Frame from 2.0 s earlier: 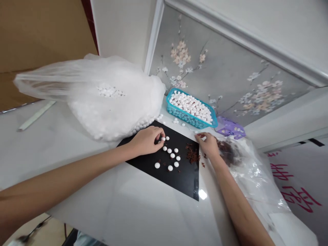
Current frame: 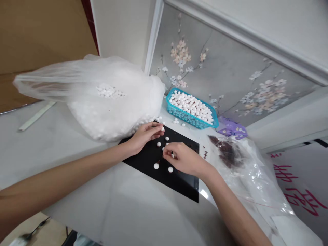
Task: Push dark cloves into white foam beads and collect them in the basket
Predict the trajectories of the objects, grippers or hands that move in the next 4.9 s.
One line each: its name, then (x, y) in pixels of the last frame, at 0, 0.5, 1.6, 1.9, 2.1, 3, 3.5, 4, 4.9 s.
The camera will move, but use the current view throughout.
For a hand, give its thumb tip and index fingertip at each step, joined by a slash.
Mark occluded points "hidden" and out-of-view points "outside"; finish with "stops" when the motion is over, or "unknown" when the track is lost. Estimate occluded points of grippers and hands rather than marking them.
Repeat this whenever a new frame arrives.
white foam bead: (162, 128) (169, 134) (169, 135) (169, 136) (170, 137) (159, 134) (161, 138) (160, 135) (160, 135)
white foam bead: hidden hidden hidden hidden hidden (171, 133) (166, 130) (161, 131) hidden
left hand: (163, 128)/(163, 128) (168, 134)/(169, 133) (168, 136)/(169, 135) (169, 136)/(170, 136) (169, 138)/(170, 138) (166, 136)/(168, 132) (165, 129)/(166, 132) (162, 132)/(160, 128) (157, 122)/(161, 121)
right hand: (167, 155)/(166, 160) (172, 137)/(173, 141) (170, 137)/(173, 140) (170, 141)/(175, 137) (171, 142)/(174, 139) (171, 135)/(170, 132) (180, 140)/(177, 135) (192, 145)/(189, 144) (184, 142)/(184, 143)

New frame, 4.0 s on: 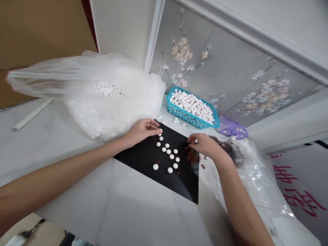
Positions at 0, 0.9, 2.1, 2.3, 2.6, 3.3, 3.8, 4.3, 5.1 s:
white foam bead: (160, 131) hidden (183, 135) (192, 167) (191, 169) (182, 153) (182, 154) (182, 154) (182, 145)
white foam bead: hidden hidden (202, 163) (203, 160) (204, 154) hidden hidden hidden hidden
left hand: (162, 132)/(160, 127) (157, 121)/(161, 121) (183, 134)/(181, 134) (194, 168)/(192, 166) (191, 170)/(193, 168) (184, 155)/(180, 153) (184, 155)/(180, 154) (185, 155)/(181, 153) (183, 146)/(180, 144)
right hand: (192, 145)/(188, 144) (185, 142)/(184, 144) (193, 150)/(190, 148) (194, 151)/(191, 150) (198, 150)/(195, 147) (198, 151)/(194, 150) (195, 153)/(190, 150) (199, 152)/(195, 151) (200, 151)/(197, 154)

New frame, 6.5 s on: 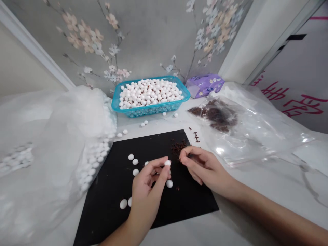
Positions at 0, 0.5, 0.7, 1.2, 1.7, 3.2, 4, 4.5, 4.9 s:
white foam bead: (168, 163) (172, 167) (172, 168) (174, 172) (174, 176) hidden hidden hidden hidden
white foam bead: hidden hidden hidden hidden hidden (148, 150) (156, 165) stops
dark clove: (180, 160) (177, 167) (176, 167) (177, 170) hidden hidden hidden hidden hidden
left hand: (168, 168)/(167, 161) (173, 172)/(172, 166) (173, 173)/(172, 167) (174, 177)/(174, 172) (173, 179)/(173, 176) (150, 156)/(146, 147) (157, 172)/(153, 163) (156, 175)/(154, 165) (156, 175)/(153, 165)
right hand: (182, 156)/(183, 161) (179, 163)/(180, 169) (178, 164)/(181, 170) (179, 169)/(182, 170) (176, 173)/(181, 171) (173, 140)/(172, 143) (165, 164)/(156, 164) (162, 171)/(156, 166) (163, 171)/(156, 167)

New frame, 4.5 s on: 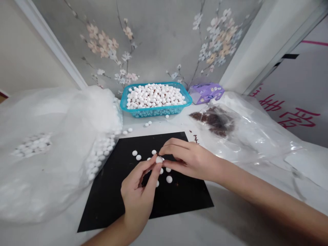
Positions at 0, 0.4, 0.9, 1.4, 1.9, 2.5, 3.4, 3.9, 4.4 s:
white foam bead: (167, 116) (167, 116) (167, 116) (165, 132) (162, 155) (164, 163) (161, 163) (159, 163) (158, 164)
dark clove: hidden hidden hidden hidden hidden (174, 152) (162, 158) (160, 158) hidden
left hand: (159, 169)/(157, 159) (158, 169)/(156, 159) (158, 169)/(157, 164) (172, 177)/(174, 181) (160, 168)/(158, 155) (164, 169)/(163, 160) (162, 169)/(160, 165) (160, 170)/(158, 164) (160, 171)/(158, 163)
right hand: (165, 164)/(160, 159) (165, 164)/(159, 160) (164, 156)/(162, 140) (166, 118)/(167, 119) (166, 158)/(161, 154) (182, 157)/(176, 160) (168, 158)/(164, 161) (166, 167)/(163, 160) (166, 167)/(162, 163)

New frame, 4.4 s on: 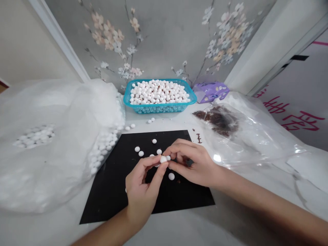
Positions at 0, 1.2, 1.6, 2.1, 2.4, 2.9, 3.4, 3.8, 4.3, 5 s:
white foam bead: (163, 159) (170, 167) hidden hidden hidden hidden hidden hidden hidden hidden
white foam bead: (153, 120) hidden hidden (168, 157) (168, 156) (168, 157) (166, 158) (164, 157) (161, 157) (161, 158)
left hand: (162, 167)/(162, 160) (169, 170)/(175, 163) (164, 165)/(165, 152) (167, 163)/(167, 153) (166, 162)/(167, 155) (165, 162)/(165, 156) (164, 165)/(164, 158) (161, 164)/(161, 159) (160, 165)/(159, 160) (159, 166)/(159, 163)
right hand: (169, 163)/(166, 159) (160, 122)/(157, 117) (158, 130)/(157, 127) (172, 159)/(169, 156) (179, 154)/(174, 151) (183, 149)/(181, 153) (168, 149)/(167, 151) (168, 152)/(166, 153) (166, 158)/(164, 153) (165, 157)/(163, 157)

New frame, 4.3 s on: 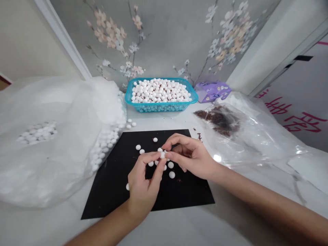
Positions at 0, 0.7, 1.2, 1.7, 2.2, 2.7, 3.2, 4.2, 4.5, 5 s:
white foam bead: (134, 124) (134, 124) (134, 124) (134, 124) (134, 124) (167, 161) (192, 184) (193, 178) (189, 173) (185, 169)
dark clove: hidden hidden hidden hidden hidden hidden hidden (194, 157) (187, 167) (186, 165)
left hand: (161, 163)/(160, 158) (160, 164)/(160, 161) (160, 164)/(160, 160) (173, 166)/(175, 167) (184, 182)/(187, 186) (173, 173)/(176, 171) (185, 189)/(192, 182) (194, 179)/(194, 177) (190, 172)/(190, 176) (187, 169)/(186, 174)
right hand: (167, 156)/(165, 151) (166, 155)/(164, 155) (166, 154)/(164, 156) (146, 135)/(150, 134) (136, 128)/(138, 122) (166, 162)/(164, 165) (204, 145)/(199, 143) (201, 158)/(199, 160) (195, 168)/(192, 172) (193, 175)/(189, 169)

